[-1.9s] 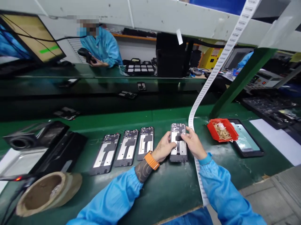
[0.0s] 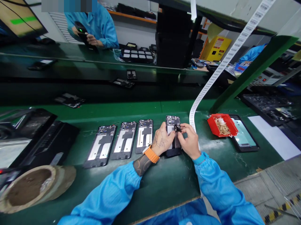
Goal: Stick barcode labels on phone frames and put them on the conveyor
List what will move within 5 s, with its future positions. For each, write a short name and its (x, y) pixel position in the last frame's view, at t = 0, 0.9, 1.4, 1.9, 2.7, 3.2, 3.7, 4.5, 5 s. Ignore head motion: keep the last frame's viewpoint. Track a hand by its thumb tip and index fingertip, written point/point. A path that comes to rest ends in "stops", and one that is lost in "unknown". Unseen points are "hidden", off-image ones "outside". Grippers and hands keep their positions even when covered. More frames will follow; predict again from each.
black phone frame: (173, 135) (171, 133) (185, 136) (183, 134) stops
long white barcode label strip: (195, 105) (195, 105) (195, 105) (195, 105) (198, 102) (199, 104) (200, 103) (203, 109) (216, 112)
left hand: (172, 131)/(170, 128) (170, 123)/(179, 126) (186, 120)/(194, 132) (183, 119)/(193, 129) (180, 118)/(193, 128) stops
right hand: (180, 132)/(180, 135) (207, 125)/(206, 122) (195, 139)/(193, 136) (191, 125)/(191, 118) (192, 133)/(188, 131) (192, 134)/(188, 132) (191, 133)/(188, 131) (190, 133)/(188, 132) (190, 136)/(186, 135)

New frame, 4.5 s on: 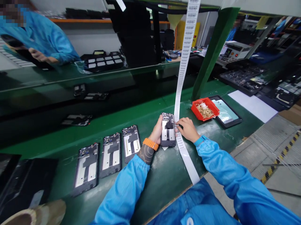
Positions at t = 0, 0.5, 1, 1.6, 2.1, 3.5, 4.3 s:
long white barcode label strip: (178, 100) (189, 100) (172, 96) (175, 99) (178, 98) (175, 95) (178, 100)

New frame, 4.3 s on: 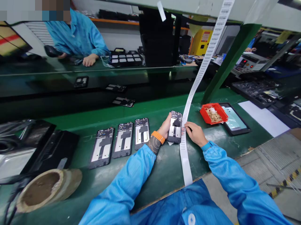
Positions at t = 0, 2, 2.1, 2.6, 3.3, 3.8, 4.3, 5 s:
black phone frame: (175, 127) (161, 116) (153, 114) (160, 121) (151, 134) (155, 135) (153, 135) (156, 136)
left hand: (171, 113)/(183, 121) (153, 107)/(159, 110) (146, 104)/(154, 106) (145, 108)/(164, 108) (144, 117)/(159, 124) (152, 117)/(163, 125) (145, 116)/(165, 124) (138, 117)/(164, 114)
right hand: (186, 127)/(183, 128) (170, 124)/(173, 127) (174, 119)/(173, 122) (172, 123)/(175, 128) (167, 126)/(164, 124) (169, 125)/(167, 126) (170, 126)/(169, 128) (169, 121)/(169, 124)

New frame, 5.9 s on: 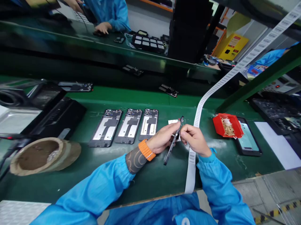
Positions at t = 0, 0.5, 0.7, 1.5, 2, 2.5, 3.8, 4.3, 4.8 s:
black phone frame: (174, 141) (175, 140) (176, 141) (175, 140) (167, 133) (173, 131) (147, 65) stops
black phone frame: (169, 91) (169, 91) (169, 91) (169, 91) (169, 91) (169, 91) hidden (194, 103) (187, 135)
long white barcode label strip: (202, 103) (202, 103) (202, 103) (202, 103) (202, 103) (202, 103) (204, 99) (209, 94) (204, 102)
left hand: (183, 121)/(181, 130) (182, 123)/(181, 123) (183, 125)/(181, 123) (182, 124)/(179, 120) (175, 118)/(171, 111) (183, 127)/(179, 111) unknown
right hand: (181, 131)/(183, 138) (182, 134)/(184, 138) (181, 135)/(185, 139) (179, 133)/(185, 137) (177, 136)/(179, 135) (178, 140)/(184, 144) (195, 124)/(193, 125) (199, 119)/(200, 113) (190, 121)/(184, 121)

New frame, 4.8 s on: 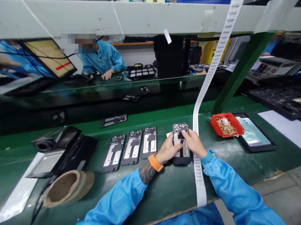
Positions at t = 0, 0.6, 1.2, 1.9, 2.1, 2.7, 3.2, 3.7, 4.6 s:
black phone frame: (181, 144) (178, 144) (175, 148) (177, 151) (178, 153) (185, 150) (184, 150) (184, 149) (187, 151)
left hand: (183, 144)/(181, 133) (171, 128)/(179, 133) (164, 127)/(181, 138) (171, 129)/(182, 140) (172, 129)/(184, 140) (183, 129)/(196, 145) (182, 129)/(194, 143) (181, 130)/(195, 142) (186, 131)/(196, 144)
right hand: (183, 130)/(179, 131) (181, 138)/(176, 136) (181, 144)/(182, 147) (176, 144)/(174, 146) (176, 145)/(176, 149) (231, 123)/(234, 122) (197, 155)/(193, 149) (198, 150)/(194, 146) (199, 150)/(196, 149)

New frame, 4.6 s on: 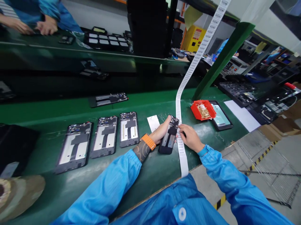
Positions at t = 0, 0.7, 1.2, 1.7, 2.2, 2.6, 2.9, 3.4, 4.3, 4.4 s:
black phone frame: (169, 135) (169, 134) (169, 135) (168, 134) (147, 117) (143, 120) (144, 121) (150, 114) (160, 122) (162, 123)
long white barcode label strip: (179, 96) (185, 100) (184, 99) (179, 97) (168, 89) stops
small barcode label: hidden hidden hidden hidden (161, 120) (147, 143) (148, 143) hidden hidden hidden
left hand: (171, 116)/(180, 127) (169, 115)/(180, 127) (170, 115)/(179, 128) (169, 114)/(179, 126) (144, 104)/(150, 110) (152, 110)/(153, 115) (147, 108)/(151, 114) (133, 101)/(146, 104) (150, 102)/(165, 107) (151, 100)/(161, 107)
right hand: (181, 133)/(178, 132) (181, 132)/(176, 131) (181, 134)/(176, 133) (182, 128)/(179, 127) (164, 118)/(165, 121) (145, 141)/(151, 144) (146, 142)/(151, 144) (159, 123)/(159, 119) (163, 119)/(166, 128) (164, 119)/(169, 128)

